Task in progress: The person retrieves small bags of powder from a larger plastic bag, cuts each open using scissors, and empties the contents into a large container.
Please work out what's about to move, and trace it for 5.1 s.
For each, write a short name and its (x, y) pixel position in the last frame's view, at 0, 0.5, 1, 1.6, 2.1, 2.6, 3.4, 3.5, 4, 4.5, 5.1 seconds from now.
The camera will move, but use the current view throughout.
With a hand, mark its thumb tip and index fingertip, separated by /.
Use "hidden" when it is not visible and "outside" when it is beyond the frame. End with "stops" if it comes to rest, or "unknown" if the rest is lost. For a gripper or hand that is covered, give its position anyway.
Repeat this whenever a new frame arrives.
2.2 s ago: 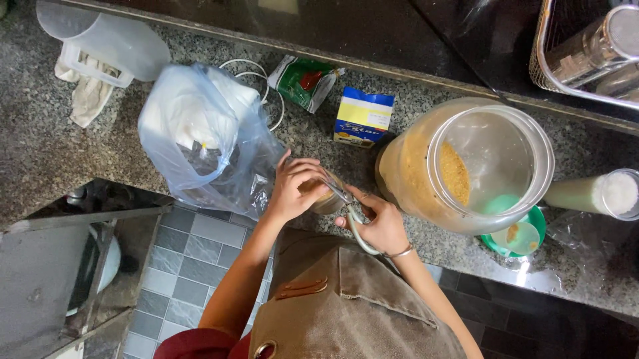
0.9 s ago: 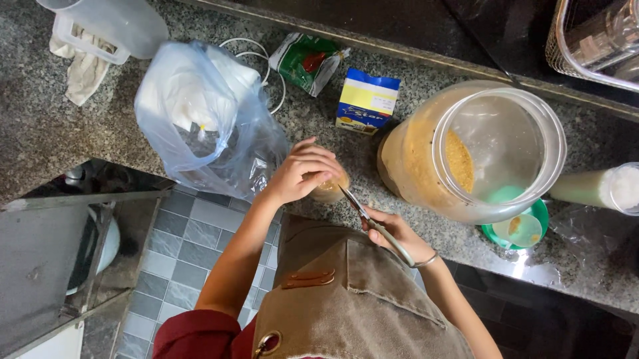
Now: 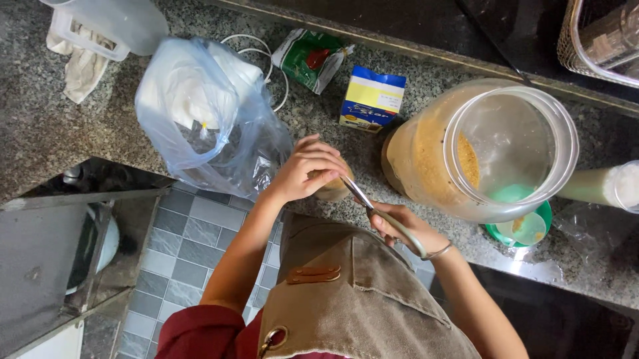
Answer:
small clear bag of golden powder: (332, 182) (321, 184) (327, 190) (333, 159) (333, 152) (342, 160) (339, 168) (338, 165) (337, 166) (339, 172) (338, 172)
metal scissors with gray handles: (377, 214) (362, 220) (354, 231) (374, 214) (383, 232) (362, 268) (361, 300) (361, 296) (360, 294) (360, 286) (368, 289)
left hand: (338, 174)/(342, 176) (339, 186)/(339, 181) (351, 189)/(353, 179) (360, 188)/(348, 179) (360, 169)/(347, 174) (358, 183)/(352, 180) (358, 190)/(347, 194) (357, 187)/(348, 192) (360, 195)/(354, 192) (354, 195)/(350, 195) (350, 194)/(344, 186)
right hand: (372, 219)/(358, 212) (375, 222)/(365, 217) (381, 214)/(366, 203) (389, 197)/(375, 188) (382, 184)/(364, 182) (375, 205)/(362, 200) (371, 224)/(359, 215) (370, 225)/(359, 215) (378, 218)/(356, 215) (384, 218)/(363, 229) (380, 216)/(357, 220)

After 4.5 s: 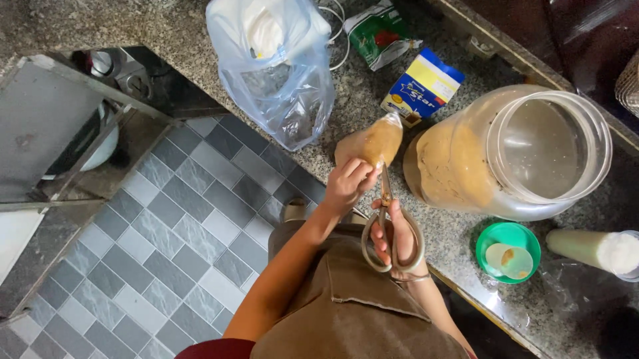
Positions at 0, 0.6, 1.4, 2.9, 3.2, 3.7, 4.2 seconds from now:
metal scissors with gray handles: (388, 217) (389, 211) (387, 216) (407, 205) (403, 188) (405, 200) (405, 200)
left hand: (376, 170)/(373, 168) (374, 166)/(372, 157) (373, 172)/(371, 167) (361, 162)/(362, 159) (360, 162)/(360, 158) (363, 169)/(361, 165) (343, 171)/(349, 170)
right hand: (399, 199)/(373, 206) (396, 196)/(369, 197) (395, 202)/(370, 212) (403, 195)/(387, 195) (395, 197)/(410, 180) (382, 165)/(389, 162) (384, 168)/(380, 175)

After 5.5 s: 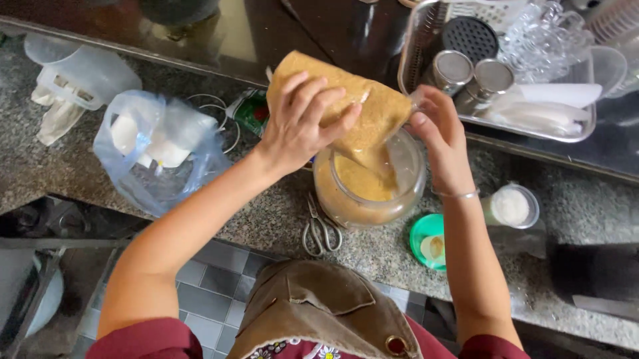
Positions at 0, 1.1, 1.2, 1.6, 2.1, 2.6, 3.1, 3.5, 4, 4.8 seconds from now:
small clear bag of golden powder: (347, 108) (382, 130) (386, 124) (387, 128) (391, 138) (404, 133) (391, 135) (383, 137) (365, 141) (365, 114)
left hand: (336, 116)/(358, 109) (352, 158)/(377, 69) (358, 142)/(376, 67) (377, 144)/(385, 73) (371, 123)/(370, 83) (399, 89)/(398, 67) (386, 101)/(381, 76) (374, 102)/(366, 79) (367, 89)/(358, 65) (344, 54)/(348, 43)
right hand: (417, 118)/(420, 90) (391, 168)/(427, 116) (395, 157)/(425, 110) (365, 190)/(431, 126) (378, 193)/(416, 129) (385, 196)/(421, 127) (390, 190)/(404, 140) (387, 192)/(402, 146) (380, 216)/(407, 176) (400, 192)/(410, 184)

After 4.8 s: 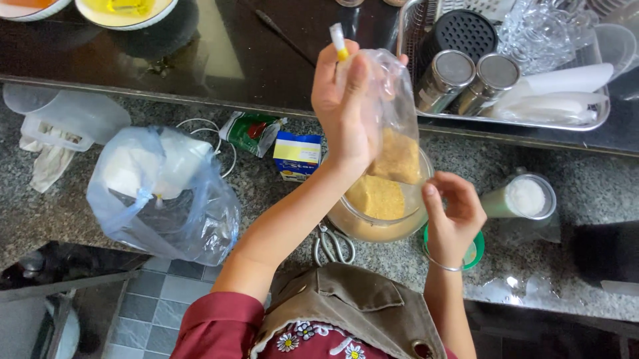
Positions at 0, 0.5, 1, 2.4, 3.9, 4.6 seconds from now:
small clear bag of golden powder: (387, 120) (388, 124) (377, 124) (376, 159) (385, 170) (378, 173)
left hand: (360, 65)/(360, 53) (350, 75)/(348, 62) (306, 82)/(306, 59) (357, 167)/(364, 127) (347, 175)/(346, 167) (346, 179)/(344, 170)
right hand: (426, 188)/(434, 179) (438, 188)/(444, 186) (466, 180)/(469, 179) (437, 197)/(458, 164) (424, 170)/(429, 168) (408, 176)/(416, 174)

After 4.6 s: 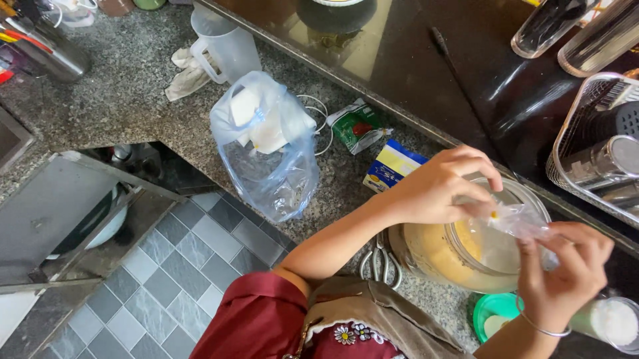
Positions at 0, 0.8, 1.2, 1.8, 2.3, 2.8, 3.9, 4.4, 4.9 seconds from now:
small clear bag of golden powder: (514, 224) (506, 227) (530, 231) (517, 230) (526, 222) (532, 228) (527, 224) (547, 214) (589, 219)
left hand: (487, 214)/(491, 205) (472, 215)/(479, 207) (496, 222)/(495, 213) (485, 225)/(485, 215) (486, 223)/(487, 213) (508, 225)/(515, 218) (494, 235)/(500, 229) (501, 218)/(520, 209) (516, 241)/(511, 173)
right hand: (536, 243)/(547, 245) (537, 249)/(544, 248) (540, 251)/(545, 252) (527, 240)/(538, 245) (563, 233)/(569, 233) (564, 231)/(564, 234) (540, 236)/(544, 241) (561, 239)/(568, 238) (637, 263)/(629, 260)

